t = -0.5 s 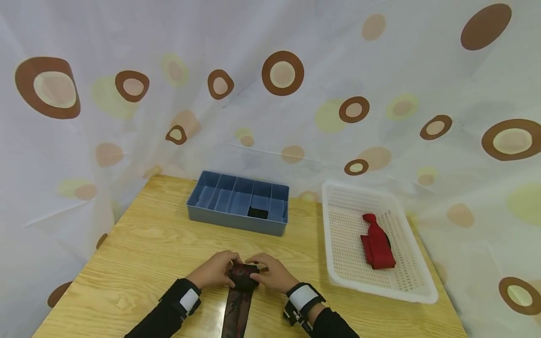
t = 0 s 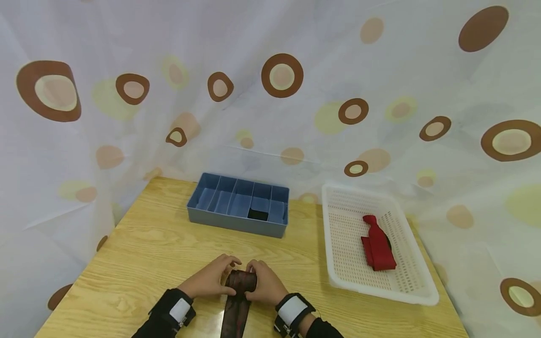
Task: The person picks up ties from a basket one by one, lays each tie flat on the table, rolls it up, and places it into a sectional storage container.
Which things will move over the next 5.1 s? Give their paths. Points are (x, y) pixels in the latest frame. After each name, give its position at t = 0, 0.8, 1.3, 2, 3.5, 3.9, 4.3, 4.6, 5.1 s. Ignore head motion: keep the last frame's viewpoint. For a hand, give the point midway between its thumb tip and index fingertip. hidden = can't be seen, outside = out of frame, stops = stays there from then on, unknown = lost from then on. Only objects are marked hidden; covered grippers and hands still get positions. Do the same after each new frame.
dark brown patterned tie: (240, 285) (244, 292) (241, 292) (247, 292) (237, 276) (235, 251) (229, 240) (236, 208) (237, 197)
left hand: (248, 275) (244, 288) (247, 279) (250, 284) (254, 269) (245, 241) (236, 232) (228, 227) (235, 204)
right hand: (253, 278) (254, 278) (252, 285) (256, 274) (247, 269) (247, 241) (236, 234) (245, 206) (249, 190)

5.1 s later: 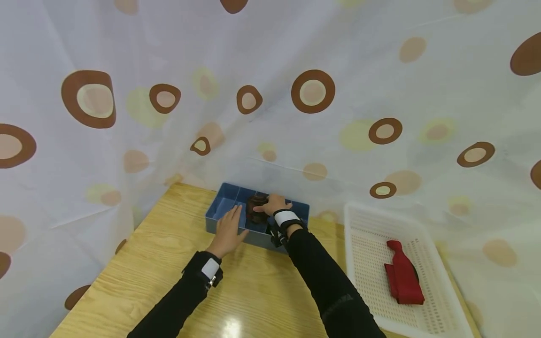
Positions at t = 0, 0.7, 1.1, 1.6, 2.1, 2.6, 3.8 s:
dark brown patterned tie: (256, 209) (261, 215) (260, 218) (258, 222) (257, 225) stops
red tie: (403, 276) (403, 276) (403, 276) (403, 276) (403, 276) hidden (385, 244)
left hand: (253, 216) (268, 211) (267, 211) (260, 222) (270, 217) (296, 284) (339, 253)
right hand: (268, 202) (266, 207) (268, 208) (267, 215) (282, 203) unknown

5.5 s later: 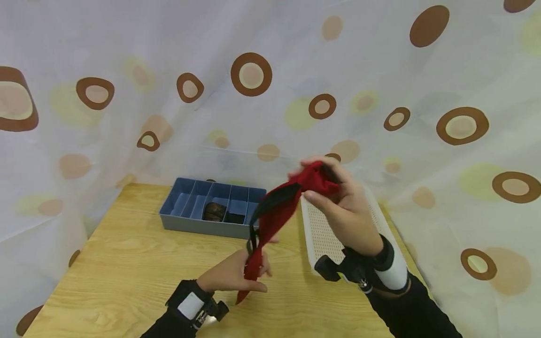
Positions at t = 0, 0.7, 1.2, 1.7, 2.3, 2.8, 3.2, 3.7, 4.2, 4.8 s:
red tie: (275, 211) (267, 301) (266, 298) (266, 299) (284, 300) (286, 300) (284, 300) (289, 300) (290, 300) (295, 299)
left hand: (275, 260) (209, 284) (192, 277) (202, 278) (208, 280) (227, 291) (219, 281) (238, 283) (232, 283) (248, 288)
right hand: (308, 183) (340, 308) (351, 302) (344, 297) (224, 289) (225, 289) (226, 292) (233, 289) (240, 295) (248, 298)

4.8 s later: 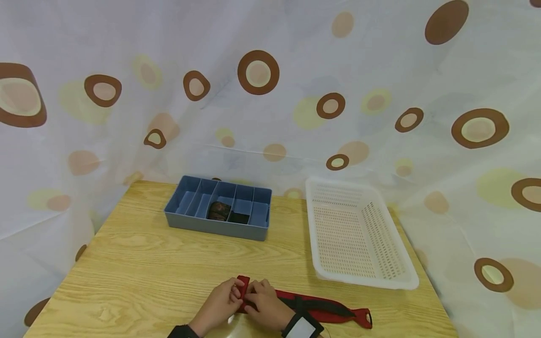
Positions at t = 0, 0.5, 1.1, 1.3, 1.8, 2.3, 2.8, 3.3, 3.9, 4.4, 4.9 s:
red tie: (298, 303) (299, 304) (302, 306) (304, 305) (304, 305) (299, 306) (305, 306) (300, 304) (276, 302) stops
left hand: (251, 289) (254, 287) (263, 288) (268, 293) (262, 287) (267, 292) (271, 293) (268, 290) (278, 300) (282, 302) (282, 303)
right hand: (250, 300) (254, 293) (263, 297) (270, 302) (269, 298) (268, 300) (271, 299) (273, 300) (279, 292) (283, 297) (282, 296)

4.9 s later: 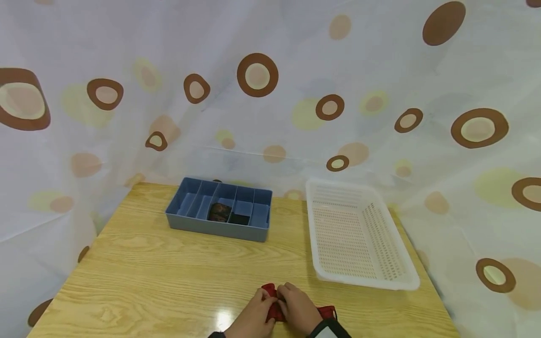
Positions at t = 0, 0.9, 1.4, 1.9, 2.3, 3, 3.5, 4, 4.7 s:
red tie: (275, 303) (273, 304) (278, 305) (275, 304) (274, 303) (276, 303) (276, 299) (280, 292) (246, 274)
left hand: (282, 304) (277, 292) (282, 300) (281, 298) (282, 299) (277, 306) (282, 294) (283, 276) (260, 258)
right hand: (283, 297) (281, 294) (280, 293) (285, 297) (285, 295) (282, 301) (282, 298) (286, 289) (259, 262)

